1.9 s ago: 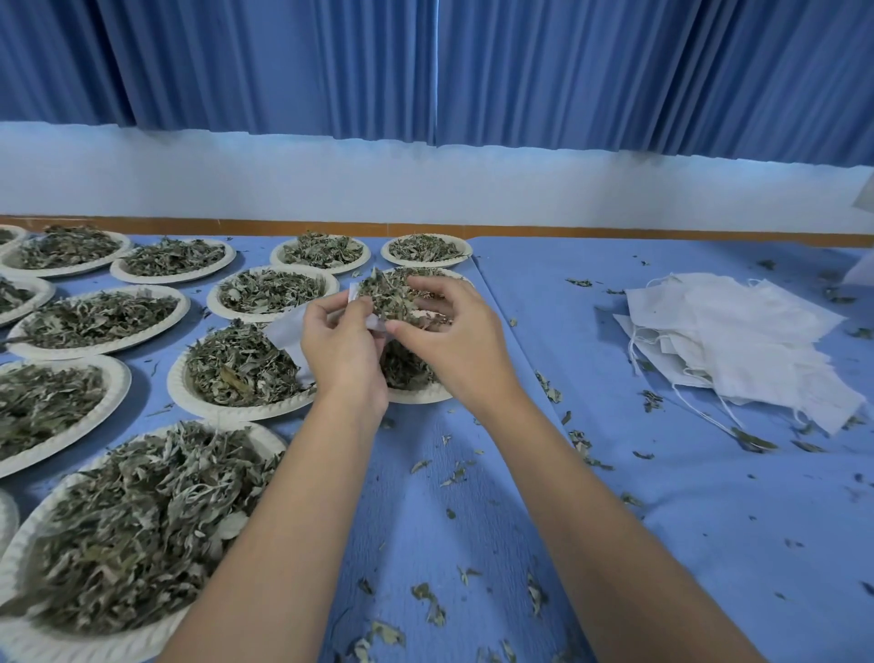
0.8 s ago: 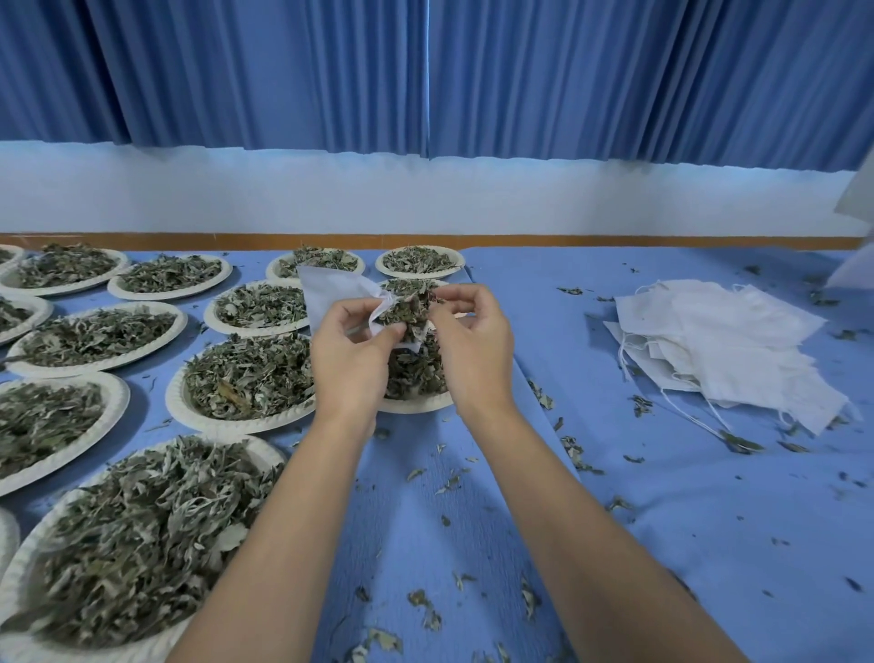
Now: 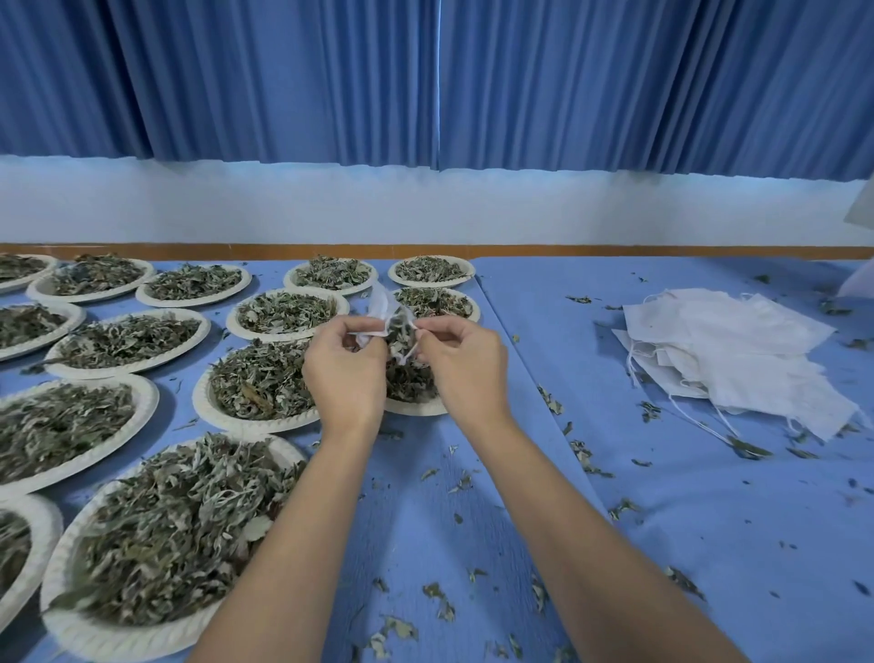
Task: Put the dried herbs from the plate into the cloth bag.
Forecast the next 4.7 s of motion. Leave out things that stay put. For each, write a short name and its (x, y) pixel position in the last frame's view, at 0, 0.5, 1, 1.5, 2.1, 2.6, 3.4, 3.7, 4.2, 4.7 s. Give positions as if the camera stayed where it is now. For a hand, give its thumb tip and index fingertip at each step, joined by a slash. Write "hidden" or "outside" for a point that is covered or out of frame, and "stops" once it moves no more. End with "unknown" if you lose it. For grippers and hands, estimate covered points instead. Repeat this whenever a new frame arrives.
white cloth drawstring bag: (386, 313) (386, 316) (381, 320) (383, 313) (404, 344) (375, 318) (367, 306) (366, 304) (386, 333) (383, 320)
paper plate of dried herbs: (414, 383) (414, 383) (414, 383) (414, 383) (414, 383) (414, 383) (416, 380) (423, 402) (436, 408) (436, 408)
bunch of dried herbs: (400, 336) (409, 335) (392, 339) (402, 319) hidden hidden hidden hidden hidden hidden
bunch of dried herbs: hidden hidden hidden hidden hidden hidden hidden (409, 388) (412, 390) (421, 369)
left hand: (371, 337)/(383, 321) (407, 334)/(378, 330) (389, 332)/(362, 326) (393, 314)/(372, 292) (397, 306)/(397, 326) (342, 284)/(337, 272) (324, 280)/(332, 271) (325, 282)/(334, 274) (354, 298)/(364, 295) (341, 290)/(347, 293)
right hand: (420, 330)/(409, 324) (430, 324)/(418, 315) (401, 333)/(399, 331) (427, 325)/(410, 311) (407, 328)/(411, 320) (404, 378)/(414, 339) (393, 378)/(396, 349) (402, 401)/(402, 374) (410, 407)/(393, 367) (452, 364)/(432, 348)

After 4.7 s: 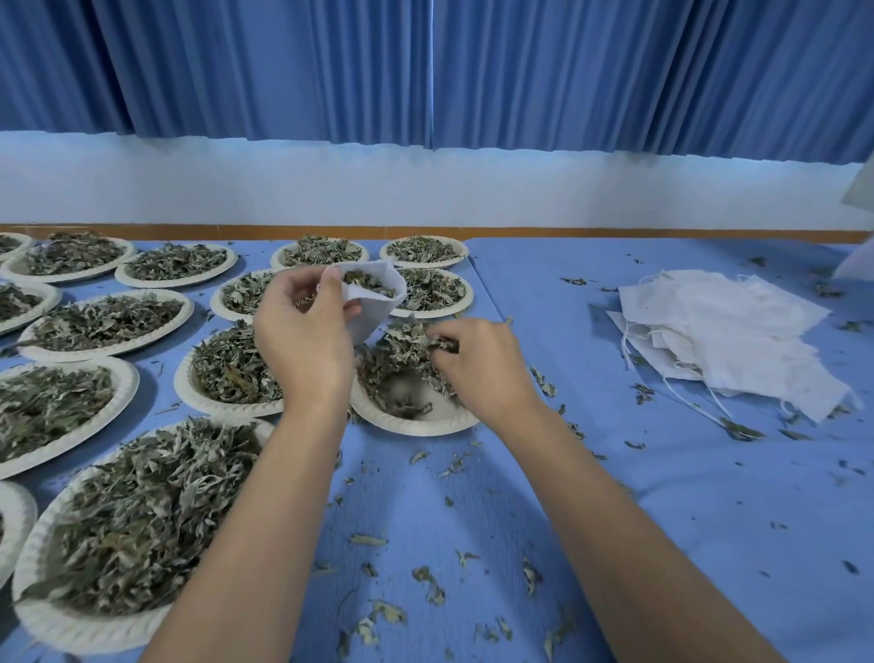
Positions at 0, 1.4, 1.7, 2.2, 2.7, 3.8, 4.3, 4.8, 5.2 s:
white cloth drawstring bag: (371, 299) (396, 310) (415, 324) (362, 313) (372, 312) (372, 284) (377, 287) (391, 286) (399, 300)
bunch of dried herbs: (412, 351) (428, 354) (458, 330) (426, 348) (435, 354) (435, 348) (429, 346) (423, 344) (412, 341)
left hand: (327, 268)/(333, 271) (363, 287)/(376, 292) (389, 300)/(387, 311) (394, 330)/(406, 334) (442, 342)/(429, 340) (449, 355)/(426, 324) (418, 355)/(412, 332) (417, 351)/(400, 334) (382, 328)/(382, 318)
right hand: (444, 346)/(424, 330) (447, 346)/(436, 328) (467, 323)/(467, 303) (441, 352)/(422, 331) (454, 354)/(436, 345) (441, 321)/(441, 346) (469, 308)/(461, 310) (442, 330)/(432, 324) (434, 329)/(422, 328)

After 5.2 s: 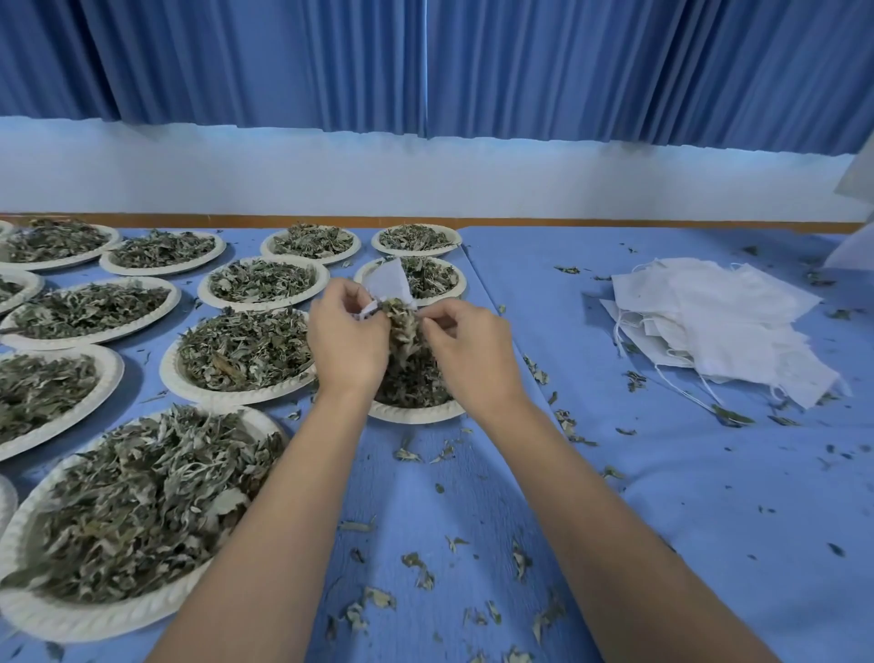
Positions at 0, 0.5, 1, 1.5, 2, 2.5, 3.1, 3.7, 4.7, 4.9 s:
white cloth drawstring bag: (389, 286) (401, 292) (409, 291) (409, 291) (410, 294) (415, 293) (408, 299) (394, 300) (401, 305) (404, 302)
bunch of dried herbs: (403, 328) (412, 312) (409, 319) (418, 313) (406, 317) (425, 316) (409, 318) hidden hidden hidden
left hand: (372, 314)/(371, 304) (425, 309)/(401, 295) (383, 305)/(380, 293) (425, 329)/(408, 307) (369, 313)/(381, 302) (408, 325)/(404, 301) (418, 315)/(392, 266) (364, 305)/(385, 272) (370, 280)/(380, 278) (378, 277)/(391, 275)
right hand: (425, 315)/(413, 315) (435, 311)/(426, 314) (425, 306)/(422, 321) (440, 309)/(431, 315) (418, 316)/(415, 325) (448, 311)/(440, 312) (435, 304)/(432, 314) (410, 309)/(414, 321) (423, 289)/(414, 285) (395, 298)/(407, 286)

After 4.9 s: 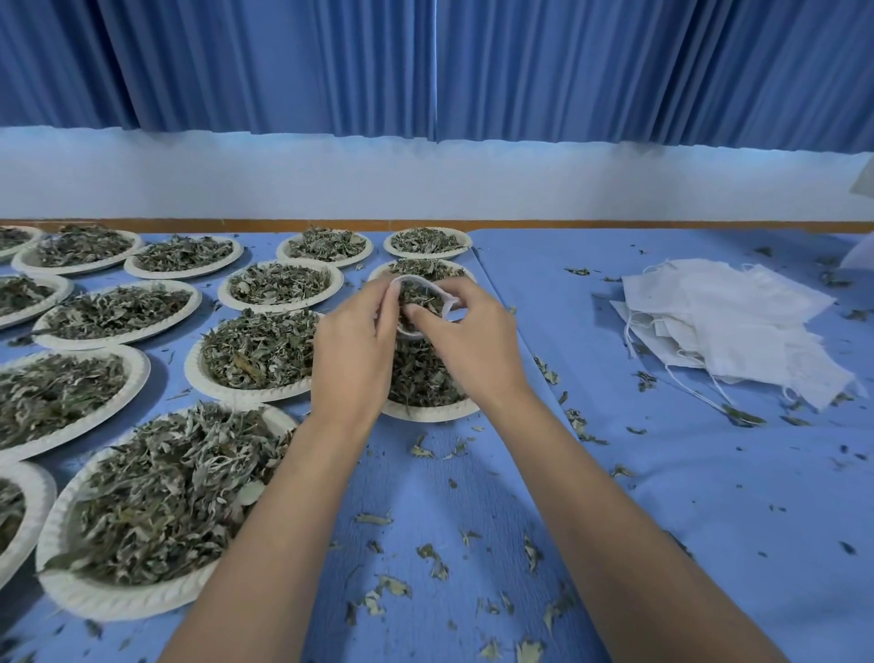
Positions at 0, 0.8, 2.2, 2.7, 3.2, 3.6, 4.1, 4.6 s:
white cloth drawstring bag: (418, 303) (392, 295) (378, 272) (398, 294) (360, 301) (353, 312) (349, 315) (374, 299)
bunch of dried herbs: hidden hidden (418, 336) (438, 303) (435, 335) (438, 338) (435, 334) (440, 342)
left hand: (393, 280)/(405, 277) (362, 275)/(390, 285) (345, 268)/(353, 241) (384, 274)/(382, 263) (408, 297)/(420, 307) (414, 309)/(411, 317) (405, 297)/(403, 311) (437, 319)/(440, 321)
right hand: (409, 299)/(420, 288) (431, 289)/(434, 286) (430, 328)/(425, 307) (444, 321)/(448, 295) (444, 335)/(443, 321) (449, 332)/(439, 312) (437, 338)/(424, 300) (455, 332)/(435, 312)

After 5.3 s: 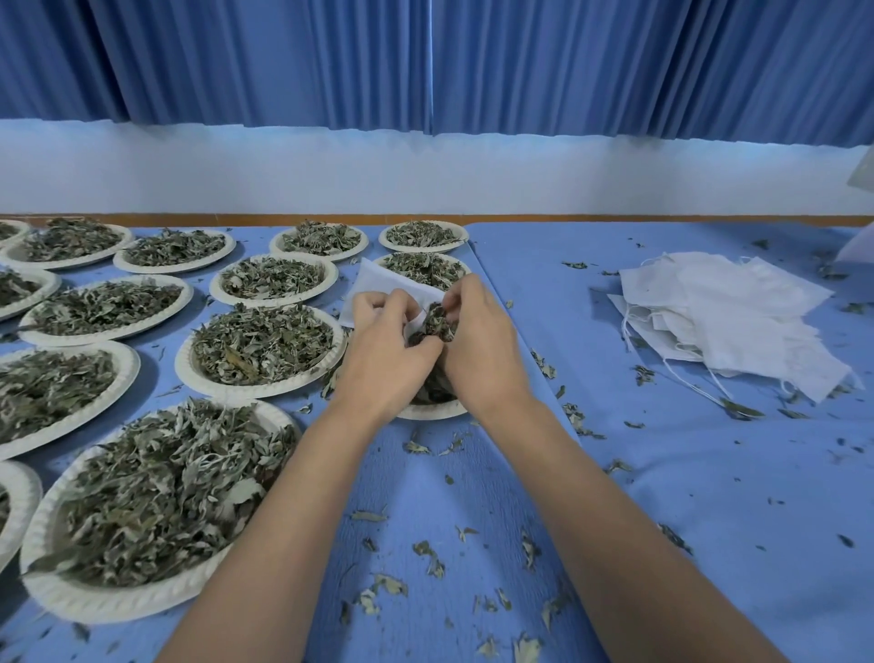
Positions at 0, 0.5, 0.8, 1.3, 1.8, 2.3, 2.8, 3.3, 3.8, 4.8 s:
white cloth drawstring bag: (386, 288) (392, 289) (394, 288) (396, 291) (415, 288) (419, 297) (417, 291) (406, 293) (403, 299) (407, 300)
bunch of dried herbs: (434, 325) (424, 331) (423, 329) (417, 326) (418, 314) (404, 318) (422, 307) (413, 318) hidden hidden
left hand: (427, 339)/(419, 322) (423, 344)/(407, 316) (411, 339)/(395, 325) (404, 328)/(387, 323) (388, 315)/(388, 305) (367, 335)/(378, 300) (409, 310)/(419, 275) (403, 307)/(418, 289) (380, 310)/(389, 302) (389, 314)/(397, 305)
right hand: (440, 338)/(444, 310) (441, 302)/(434, 308) (444, 315)/(446, 297) (438, 314)/(430, 311) (439, 313)/(435, 320) (425, 327)/(423, 334) (441, 301)/(435, 309) (433, 310)/(430, 319) (418, 317)/(418, 325) (422, 311)/(417, 321)

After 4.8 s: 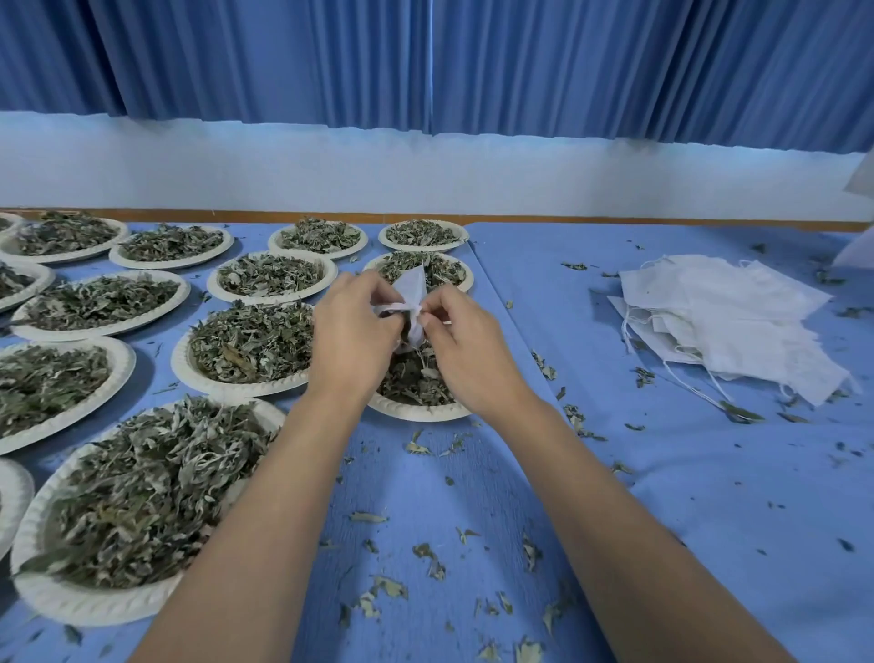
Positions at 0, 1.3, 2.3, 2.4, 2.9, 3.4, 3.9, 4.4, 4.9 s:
white cloth drawstring bag: (408, 299) (414, 298) (409, 291) (408, 291) (392, 304) (388, 297) (400, 294) (378, 298) (381, 301)
bunch of dried herbs: hidden hidden hidden hidden (427, 367) (414, 362) (415, 322) (427, 324) (428, 322)
left hand: (390, 313)/(398, 303) (385, 294)/(402, 306) (388, 302)/(404, 327) (389, 303)/(403, 326) (358, 282)/(367, 284) (356, 283)/(358, 274) (378, 288)/(382, 281) (411, 313)/(414, 318) (423, 324)/(416, 328)
right hand: (423, 311)/(418, 320) (414, 293)/(448, 275) (402, 334)/(401, 320) (409, 335)/(404, 320) (406, 378)/(399, 347) (422, 374)/(411, 354) (415, 335)/(412, 318) (441, 322)/(424, 319) (443, 330)/(426, 344)

